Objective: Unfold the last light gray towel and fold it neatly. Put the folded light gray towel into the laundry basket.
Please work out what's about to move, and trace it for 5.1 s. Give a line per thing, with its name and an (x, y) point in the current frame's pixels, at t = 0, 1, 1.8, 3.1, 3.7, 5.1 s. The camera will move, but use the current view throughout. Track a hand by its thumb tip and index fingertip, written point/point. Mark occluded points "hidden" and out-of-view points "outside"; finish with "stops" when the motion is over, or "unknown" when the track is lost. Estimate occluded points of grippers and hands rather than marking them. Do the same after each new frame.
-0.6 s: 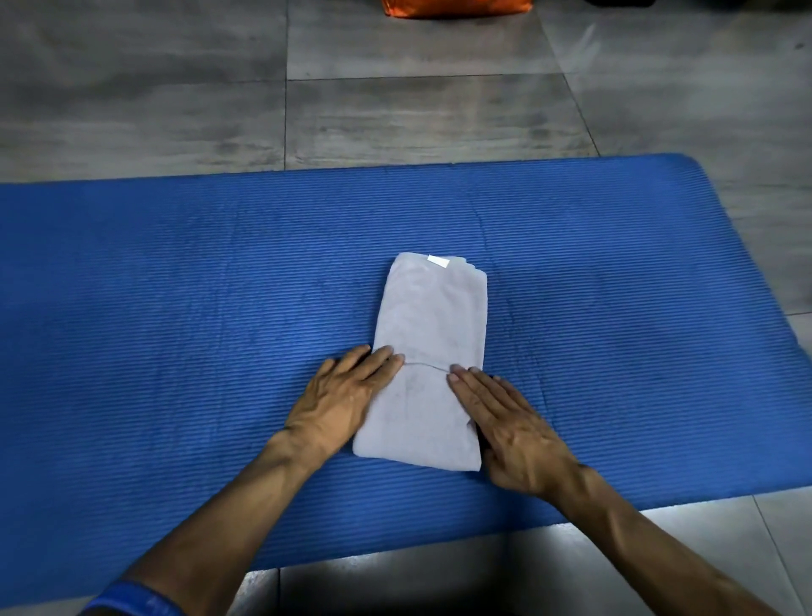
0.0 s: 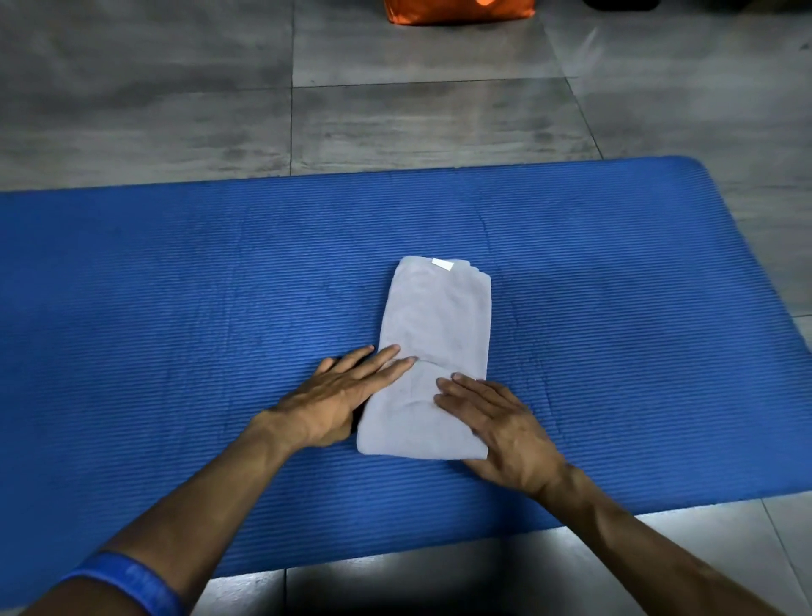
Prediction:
light gray towel: (429, 359) (423, 399) (414, 389) hidden hidden hidden
left hand: (352, 407)/(408, 357) (396, 363)/(393, 396) (412, 402)/(407, 400) unknown
right hand: (453, 449)/(438, 391) (443, 382)/(452, 341) (425, 345)/(454, 325) unknown

